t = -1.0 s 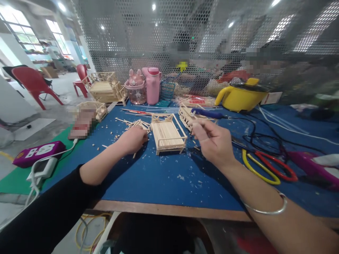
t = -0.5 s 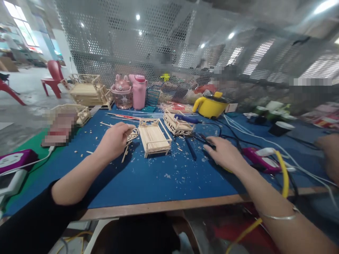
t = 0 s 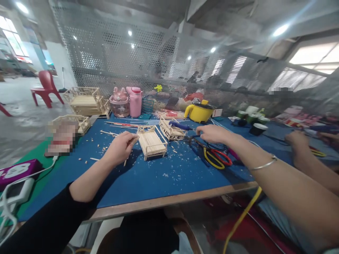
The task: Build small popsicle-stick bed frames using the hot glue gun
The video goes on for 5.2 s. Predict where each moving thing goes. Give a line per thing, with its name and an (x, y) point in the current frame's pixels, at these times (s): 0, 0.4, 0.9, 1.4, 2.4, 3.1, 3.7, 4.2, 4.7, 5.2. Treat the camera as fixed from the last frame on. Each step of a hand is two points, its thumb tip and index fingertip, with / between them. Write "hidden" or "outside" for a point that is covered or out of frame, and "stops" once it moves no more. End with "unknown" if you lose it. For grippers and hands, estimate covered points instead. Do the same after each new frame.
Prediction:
blue-handled cutting pliers: (192, 143) (192, 143) (192, 143) (192, 143) (198, 132) (187, 109) (165, 127) (159, 131) (184, 128) (184, 126)
short wooden stick piece: (136, 137) (135, 138) (136, 139) (136, 139) (130, 131) hidden hidden hidden hidden hidden
left hand: (137, 139)/(139, 139) (135, 139)/(139, 139) (137, 142)/(140, 140) (137, 141)/(141, 140) (131, 132)/(131, 136) (128, 129)/(128, 131) (166, 147)/(168, 151) (161, 153)/(163, 157) (181, 154)/(182, 158) (148, 162)/(149, 167)
right hand: (204, 136)/(199, 136) (212, 146)/(203, 145) (180, 131)/(181, 131) (176, 130)/(177, 129) (202, 140)/(203, 143) (191, 117)/(189, 127) (184, 154)/(178, 149) (200, 126)/(182, 116) (192, 158)/(169, 133) unknown

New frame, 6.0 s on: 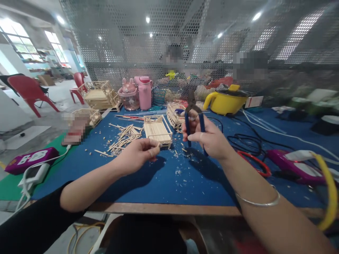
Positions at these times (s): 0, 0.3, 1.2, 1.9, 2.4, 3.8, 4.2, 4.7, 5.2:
blue-handled cutting pliers: (194, 116) (168, 133) (156, 139) (153, 142) (151, 150) (168, 165) (166, 165) (156, 164) (147, 174)
short wooden stick piece: (159, 145) (163, 143) (155, 146) (161, 143) (160, 147) hidden hidden (153, 148) (153, 159)
left hand: (163, 150)/(161, 150) (166, 144)/(163, 151) (148, 141)/(159, 155) (160, 144)/(157, 159) (169, 155)/(156, 159) (158, 135)/(171, 152) (156, 133)/(171, 149) (147, 152)/(154, 158) (154, 160)/(155, 174)
right hand: (187, 138)/(183, 118) (186, 156)/(167, 135) (182, 162)/(161, 142) (174, 156)/(162, 147) (173, 160)/(166, 155) (161, 163)/(151, 156) (162, 165)/(157, 165) (172, 168)/(164, 164) (177, 174)/(164, 163)

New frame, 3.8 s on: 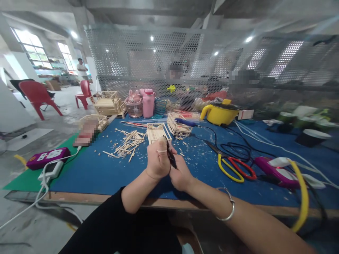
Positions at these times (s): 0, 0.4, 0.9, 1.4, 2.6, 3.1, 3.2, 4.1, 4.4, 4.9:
blue-handled cutting pliers: (171, 154) (169, 153) (166, 156) (162, 165) (166, 166) (196, 151) (195, 153) (198, 156) stops
short wooden stick piece: hidden hidden (156, 151) (156, 160) (159, 163) hidden hidden hidden hidden (163, 172)
left hand: (162, 138)/(171, 154) (160, 137)/(171, 151) (152, 152)/(157, 159) (157, 160)/(156, 173) (160, 162)/(153, 182) (158, 164)/(162, 177) (160, 165)/(165, 174) (156, 162)/(162, 165) (161, 166)/(163, 151) (151, 177)/(152, 169)
right hand: (162, 162)/(154, 157) (164, 165)/(159, 164) (171, 168)/(165, 165) (176, 174)/(165, 165) (175, 172)/(168, 161) (197, 159)/(198, 155) (195, 158)/(203, 155) (190, 146)/(187, 144) (176, 150)/(176, 153) (167, 162)/(161, 161)

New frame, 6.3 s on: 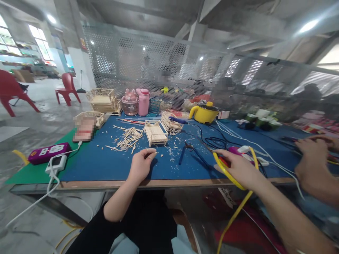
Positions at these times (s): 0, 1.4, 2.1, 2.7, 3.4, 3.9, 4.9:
scissors with yellow and red handles: (224, 164) (175, 151) (173, 178) (176, 181) (179, 183) (181, 177) (174, 178)
left hand: (156, 153)/(156, 151) (161, 153)/(162, 158) (156, 153)/(158, 154) (160, 159)/(163, 157) stops
right hand: (214, 166)/(212, 153) (163, 153)/(168, 142) (164, 173)/(162, 176) (165, 176)/(166, 181) (165, 178)/(167, 177) (168, 175)/(171, 167) (161, 180)/(164, 163)

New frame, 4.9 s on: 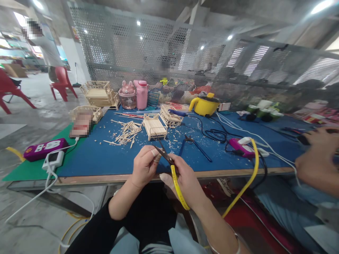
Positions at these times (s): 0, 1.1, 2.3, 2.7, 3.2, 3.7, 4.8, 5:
scissors with yellow and red handles: (174, 171) hidden (211, 146) stops
short wooden stick piece: (159, 152) hidden (155, 135) stops
left hand: (160, 154)/(163, 153) (153, 154)/(153, 152) (154, 136)/(153, 136) (156, 139)/(156, 138) (156, 137)/(157, 137) (154, 137)/(155, 138) (155, 138)/(156, 138) (155, 140)/(157, 138)

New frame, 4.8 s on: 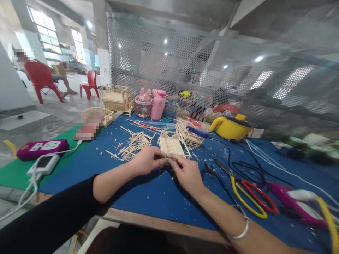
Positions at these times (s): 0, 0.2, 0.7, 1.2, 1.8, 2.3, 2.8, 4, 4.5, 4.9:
blue hot glue gun: (198, 132) (198, 132) (198, 132) (198, 132) (198, 132) (198, 132) (198, 132) (217, 120) (204, 167) (201, 166)
short wooden stick piece: (166, 159) (167, 159) (168, 159) (168, 159) (167, 159) (170, 160) (169, 158) (162, 148) stops
left hand: (166, 162)/(168, 162) (166, 165)/(169, 162) (169, 161)/(169, 162) (167, 163)/(169, 163) (168, 162)/(170, 161) (165, 162)/(167, 162) (170, 163)/(167, 155) (161, 147)/(161, 153) (161, 143)/(160, 153) (162, 144)/(161, 153)
right hand: (170, 159)/(164, 157) (171, 159)/(165, 158) (171, 160)/(166, 158) (171, 160)/(166, 156) (171, 161)/(165, 156) (176, 162)/(171, 158) (175, 161)/(170, 160) (214, 124)/(210, 125) (204, 174)/(199, 182) (201, 173)/(196, 180)

